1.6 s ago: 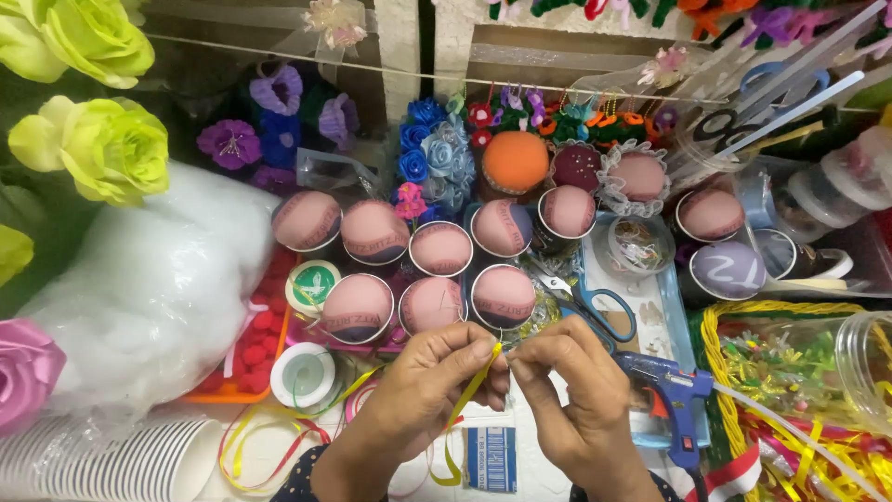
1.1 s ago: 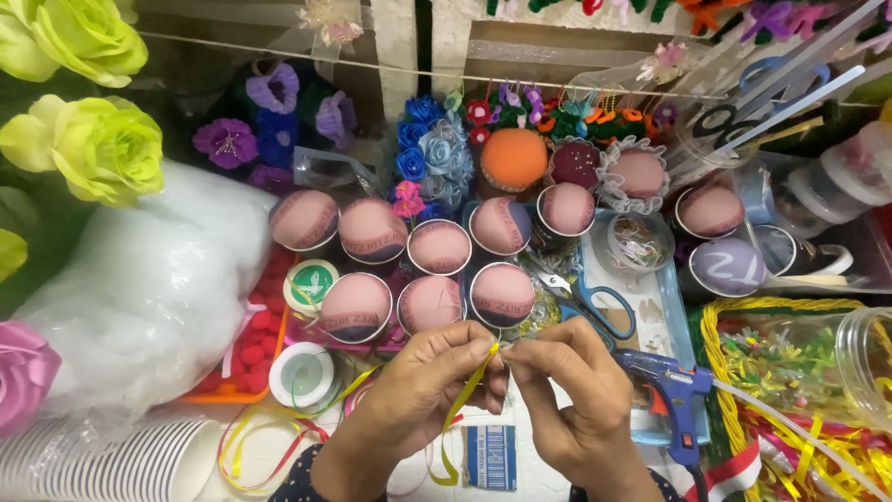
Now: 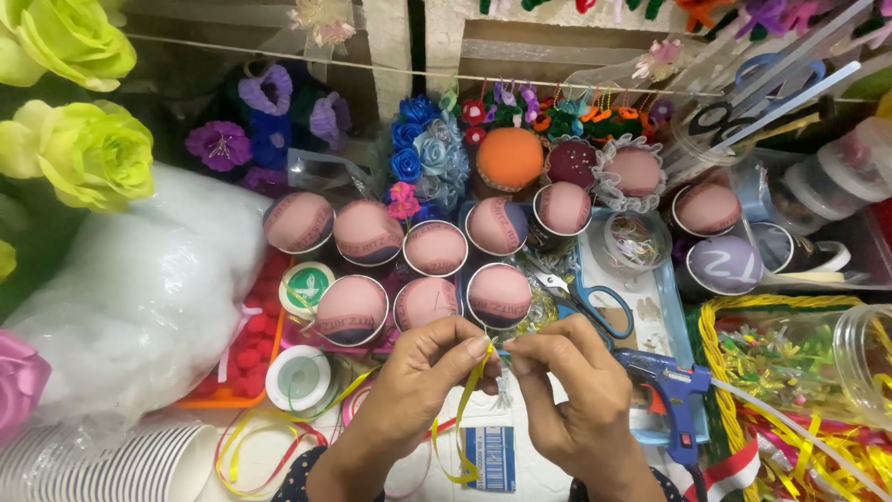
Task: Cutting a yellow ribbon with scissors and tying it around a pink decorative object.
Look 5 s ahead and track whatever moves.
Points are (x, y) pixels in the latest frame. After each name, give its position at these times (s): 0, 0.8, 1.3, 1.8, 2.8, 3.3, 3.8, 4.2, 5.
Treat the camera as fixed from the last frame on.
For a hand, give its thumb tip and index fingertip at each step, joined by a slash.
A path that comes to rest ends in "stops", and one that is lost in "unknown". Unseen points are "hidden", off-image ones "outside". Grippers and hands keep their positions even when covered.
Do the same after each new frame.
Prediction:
thin yellow ribbon: (475, 374) (472, 376) (476, 375) (468, 362) (467, 358) (477, 324) (466, 321) (466, 373) (461, 372)
needle with white thread: (496, 342) (496, 344) (495, 343) (482, 335) (480, 332) (478, 327) (474, 330) (488, 338) (496, 359)
left hand: (483, 344)/(491, 360) (482, 342)/(489, 362) (482, 340)/(492, 356) (473, 328)/(482, 342) (471, 323)/(484, 340) (469, 321)/(478, 336) (461, 315)/(475, 334) (466, 331)/(482, 344) (462, 326)/(486, 342)
right hand: (521, 352)/(511, 346) (513, 356)/(513, 362) (515, 354)/(504, 350) (496, 361)/(485, 349) (504, 353)/(492, 339) (492, 354)/(483, 336) (499, 352)/(489, 341) (512, 369)/(535, 299) (517, 360)/(515, 369)

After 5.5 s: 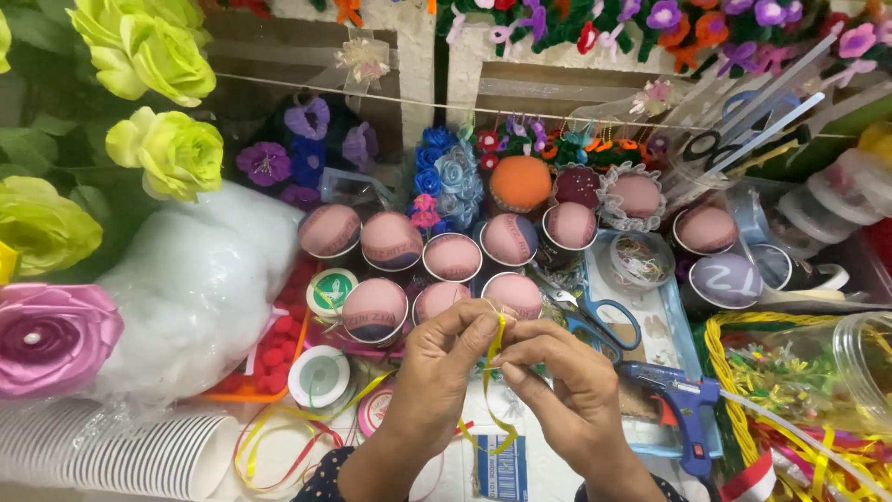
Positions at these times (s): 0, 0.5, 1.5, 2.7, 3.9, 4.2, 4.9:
thin yellow ribbon: (493, 349) (505, 339) (492, 359) (510, 343) (500, 332) (495, 336) (492, 369)
needle with white thread: (506, 321) (512, 325) (521, 329) (521, 348) hidden hidden (513, 345)
left hand: (494, 321)/(503, 335) (500, 331)/(509, 338) (498, 329)/(511, 346) (506, 344)/(512, 355) (495, 330)/(504, 339) (492, 327)/(498, 344) (494, 337)/(506, 357)
right hand: (504, 366)/(500, 366) (507, 363)/(505, 373) (542, 337)/(531, 334) (535, 355)/(523, 347) (501, 364)/(491, 360) (493, 370)/(487, 363) (534, 348)/(522, 341)

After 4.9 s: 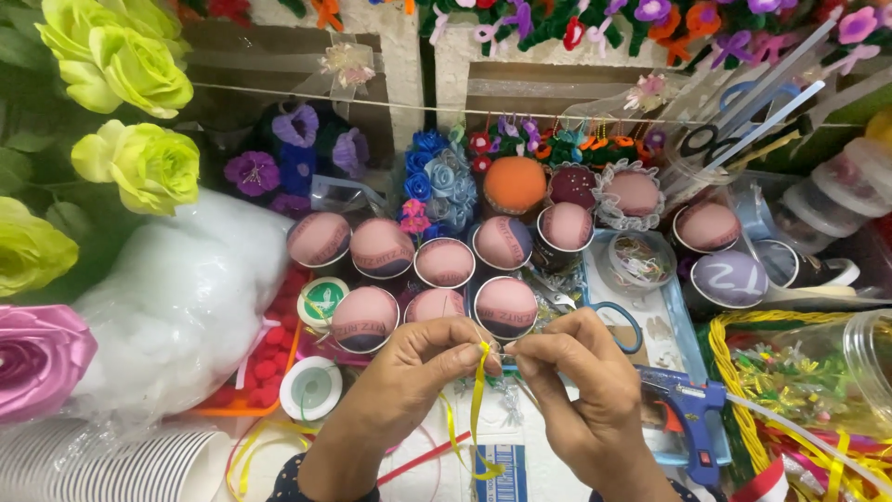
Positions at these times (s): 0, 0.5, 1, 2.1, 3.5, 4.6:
needle with white thread: (502, 356) (501, 356) (500, 354) (499, 353) (498, 348) (507, 337)

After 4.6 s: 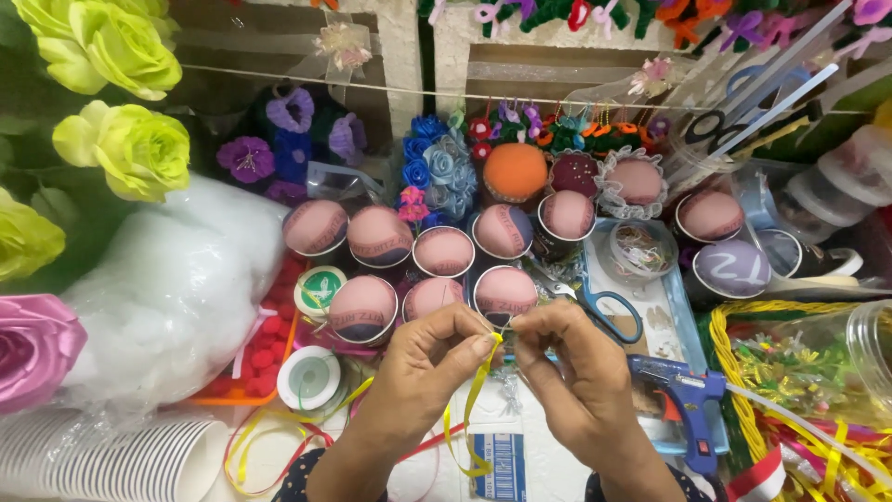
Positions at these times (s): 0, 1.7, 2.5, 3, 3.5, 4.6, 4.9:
thin yellow ribbon: (482, 374) (380, 315) (412, 309) (508, 353) (516, 361) (505, 351) (507, 349)
needle with white thread: (506, 328) hidden hidden (528, 343) (524, 345) (530, 324) (525, 327)
left hand: (489, 341)/(491, 356) (371, 266)/(382, 271) (411, 283)/(423, 292) (500, 358)/(502, 365) (510, 359)/(517, 366) (499, 361)/(497, 373) (500, 363)/(503, 365)

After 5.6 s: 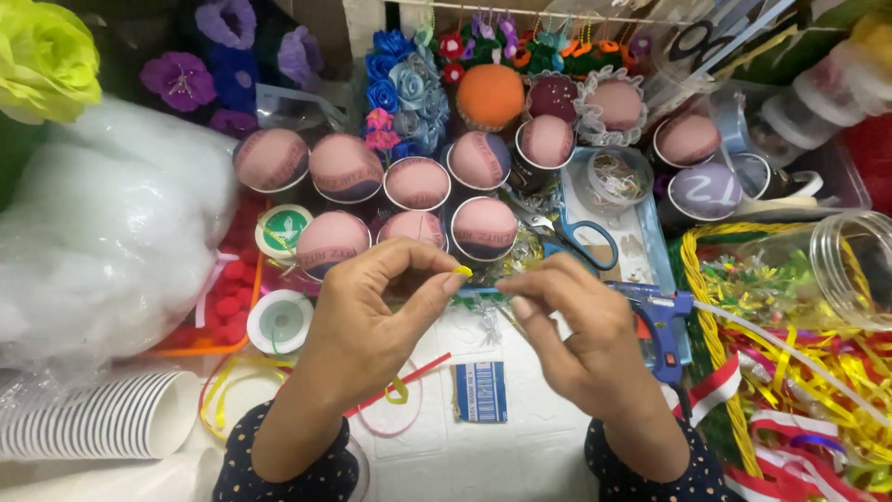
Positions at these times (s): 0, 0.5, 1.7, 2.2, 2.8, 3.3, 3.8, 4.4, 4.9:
thin yellow ribbon: (463, 272) (487, 313) (491, 334) (495, 354) (497, 362) (498, 361) (501, 355) (495, 318) (485, 291)
blue-handled scissors: (566, 236) (566, 236) (633, 335) (609, 374) (613, 378) (620, 376) (625, 375) (598, 262) (563, 242)
left hand: (458, 279)/(458, 279) (475, 316)/(478, 322) (483, 332)/(484, 335) (486, 353)/(489, 355) (483, 361)/(488, 366) (483, 358)/(488, 364) (488, 352)/(494, 357) (484, 324)/(492, 321) (470, 300)/(480, 296)
right hand: (515, 303)/(499, 294) (589, 287)/(585, 278) (652, 364)/(647, 356) (659, 410)/(637, 360) (669, 406)/(654, 374) (674, 405)/(659, 371) (680, 406)/(661, 368) (613, 292)/(636, 282) (561, 261)/(576, 253)

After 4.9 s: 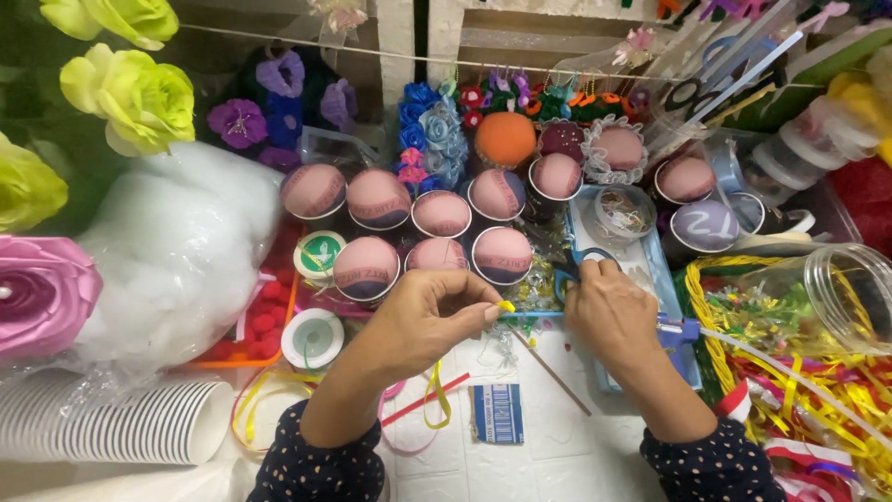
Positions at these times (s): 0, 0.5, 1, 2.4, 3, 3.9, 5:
thin yellow ribbon: (506, 307) (508, 298) (494, 276) (500, 277) (495, 277) (482, 268) (501, 279)
blue-handled scissors: (574, 268) (595, 262) stops
left hand: (493, 314)/(501, 312) (499, 309)/(506, 305) (492, 284)/(497, 280) (498, 289)/(497, 286) (490, 285)/(488, 293) (476, 274)/(479, 283) (494, 278)/(496, 286)
right hand: (572, 288)/(586, 280) (546, 275)/(527, 270) (496, 282)/(499, 281) (511, 271)/(517, 278) (508, 274)/(510, 281) (503, 277)/(491, 268) (510, 280)/(511, 286)

